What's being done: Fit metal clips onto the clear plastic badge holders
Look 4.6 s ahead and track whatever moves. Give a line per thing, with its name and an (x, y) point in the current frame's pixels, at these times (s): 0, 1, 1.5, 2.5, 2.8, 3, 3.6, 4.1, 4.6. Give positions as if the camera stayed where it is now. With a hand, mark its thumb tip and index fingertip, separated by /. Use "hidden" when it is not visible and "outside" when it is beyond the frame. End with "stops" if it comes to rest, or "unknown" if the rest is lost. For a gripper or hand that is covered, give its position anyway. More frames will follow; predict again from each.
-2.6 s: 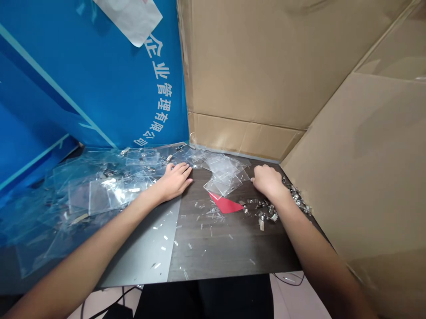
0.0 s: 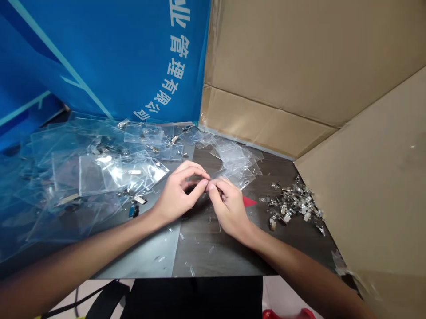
clear plastic badge holder: (205, 183) (195, 167) (202, 179) (201, 178) (199, 178) (198, 175) (200, 182) (203, 184) (205, 184)
metal badge clip: (220, 191) (222, 186) (222, 195) (210, 193) (210, 194) (210, 193) (209, 196) (213, 202) (221, 200)
left hand: (207, 181)/(209, 181) (196, 182)/(194, 162) (204, 190)/(201, 167) (207, 187)/(204, 169) (206, 183)/(203, 168) (208, 179)/(202, 168) (205, 184)/(206, 172) (200, 187)/(204, 172) (204, 185)/(206, 173)
right hand: (210, 185)/(206, 196) (213, 192)/(203, 185) (219, 191)/(208, 183) (201, 205)/(207, 192) (207, 194)/(206, 185) (208, 193)/(206, 184) (206, 194)/(205, 193) (202, 202)/(202, 197) (202, 204)/(203, 202)

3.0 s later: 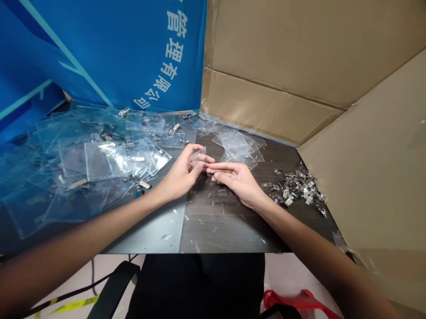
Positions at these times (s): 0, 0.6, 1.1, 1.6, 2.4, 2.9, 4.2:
clear plastic badge holder: (200, 160) (202, 167) (205, 169) (207, 169) (203, 167) (200, 156) (145, 116)
metal badge clip: (212, 176) (211, 178) (215, 184) (223, 182) (215, 176) (219, 172) (171, 125)
left hand: (210, 163)/(204, 152) (207, 168)/(207, 157) (202, 171)/(206, 157) (206, 169)/(208, 158) (209, 171)/(206, 148) (211, 171)/(200, 140) (157, 122)/(133, 97)
right hand: (210, 176)/(208, 168) (208, 175)/(208, 176) (204, 183)/(205, 180) (204, 186)/(205, 185) (210, 179)/(207, 162) (211, 175)/(213, 163) (226, 164)/(220, 155)

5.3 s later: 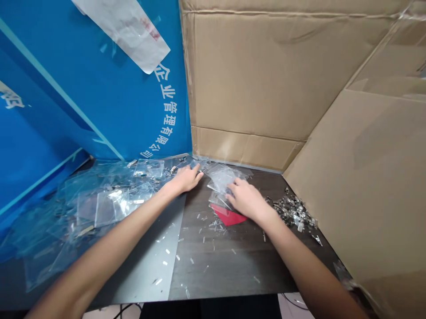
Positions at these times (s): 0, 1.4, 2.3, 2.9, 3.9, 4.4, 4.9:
clear plastic badge holder: hidden (200, 185) (195, 200) (202, 201) (208, 208) (205, 197) (206, 202)
metal badge clip: hidden hidden (242, 185) (219, 204) hidden hidden (212, 211)
left hand: (201, 174)/(198, 166) (185, 168)/(188, 167) (193, 194)/(189, 176) (199, 202)/(194, 200) (212, 222)/(203, 210) (201, 202)/(196, 196) (206, 211)/(204, 197)
right hand: (229, 194)/(230, 191) (274, 200)/(265, 195) (245, 188)/(236, 187) (206, 202)/(208, 208) (207, 210)/(206, 218) (210, 200)/(208, 202) (203, 213)/(206, 221)

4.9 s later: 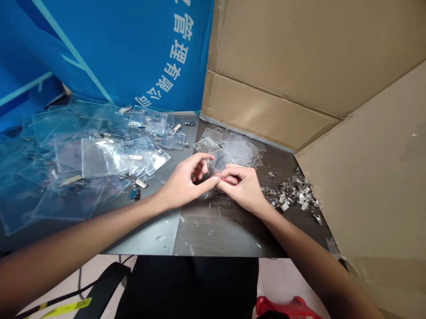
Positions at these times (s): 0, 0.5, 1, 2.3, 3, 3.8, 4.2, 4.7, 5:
clear plastic badge holder: (216, 168) (211, 166) (210, 167) (209, 172) (205, 166) (206, 173) (208, 167) (208, 161) (207, 159)
metal badge clip: (224, 178) (217, 176) (221, 169) (222, 169) (214, 171) (217, 175) stops
left hand: (218, 178)/(215, 162) (213, 178)/(216, 149) (207, 177)/(218, 156) (210, 171)/(205, 169) (217, 161)/(201, 166) (219, 174)/(205, 169) (214, 172)/(204, 154) (215, 175)/(204, 149) (215, 174)/(204, 150)
right hand: (214, 179)/(216, 187) (216, 178)/(211, 180) (219, 174)/(216, 159) (222, 164)/(216, 166) (213, 175)/(211, 174) (210, 179)/(216, 176) (214, 175)/(211, 172) (213, 179)/(212, 174) (208, 185)/(212, 174)

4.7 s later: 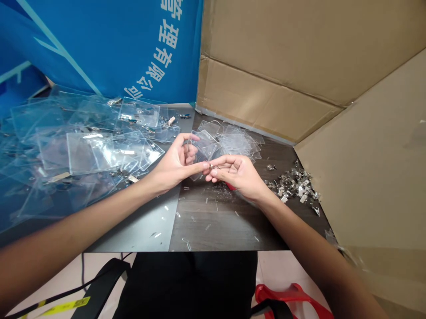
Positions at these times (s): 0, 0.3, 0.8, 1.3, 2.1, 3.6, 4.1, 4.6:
clear plastic badge holder: (201, 154) (200, 152) (204, 154) (154, 107) (88, 108) hidden hidden hidden
metal badge clip: (214, 167) (215, 169) (221, 169) (178, 133) hidden hidden hidden hidden
clear plastic badge holder: hidden hidden hidden (205, 140) (205, 140) (201, 151) (204, 156) (198, 162)
metal badge clip: hidden hidden hidden hidden hidden (227, 158) (214, 161) (212, 162)
left hand: (211, 169)/(198, 141) (210, 168)/(198, 142) (213, 169)/(202, 148) (172, 127)/(144, 86) (196, 142)/(193, 133) (205, 170)/(198, 151) (202, 166)/(206, 139) (198, 168)/(209, 145)
right hand: (208, 172)/(207, 168) (202, 179)/(207, 168) (207, 171)/(212, 172) (233, 153)/(228, 147) (237, 140)/(226, 144) (225, 165)/(222, 161) (206, 166)/(209, 169) (210, 166)/(208, 172)

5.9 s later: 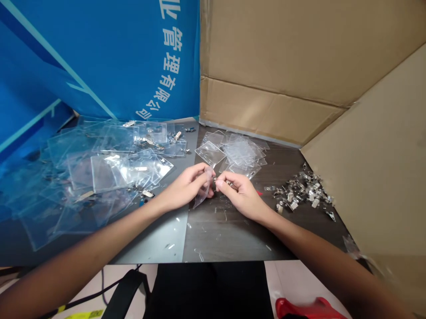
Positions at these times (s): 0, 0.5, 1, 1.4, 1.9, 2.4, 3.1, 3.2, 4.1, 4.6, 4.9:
clear plastic badge holder: (204, 187) (203, 189) (209, 181) (207, 178) (207, 173) (208, 174) (207, 176) (207, 177) hidden hidden hidden
metal badge clip: (224, 183) (226, 190) (231, 188) (234, 184) (227, 181) (227, 184) (226, 184) (227, 185) hidden hidden hidden
left hand: (219, 172)/(213, 180) (214, 185)/(210, 185) (213, 186)/(209, 177) (217, 186)/(208, 166) (220, 186)/(211, 162) (222, 186)/(212, 163) (223, 182)/(210, 167) (223, 182)/(211, 168) unknown
right hand: (214, 181)/(219, 194) (212, 192)/(208, 199) (216, 186)/(211, 193) (220, 185)/(222, 193) (219, 183)/(219, 184) (225, 190)/(217, 169) (221, 187)/(212, 171) (221, 187)/(212, 172) (223, 167)/(218, 154) (208, 179)/(204, 164) (216, 172)/(210, 166)

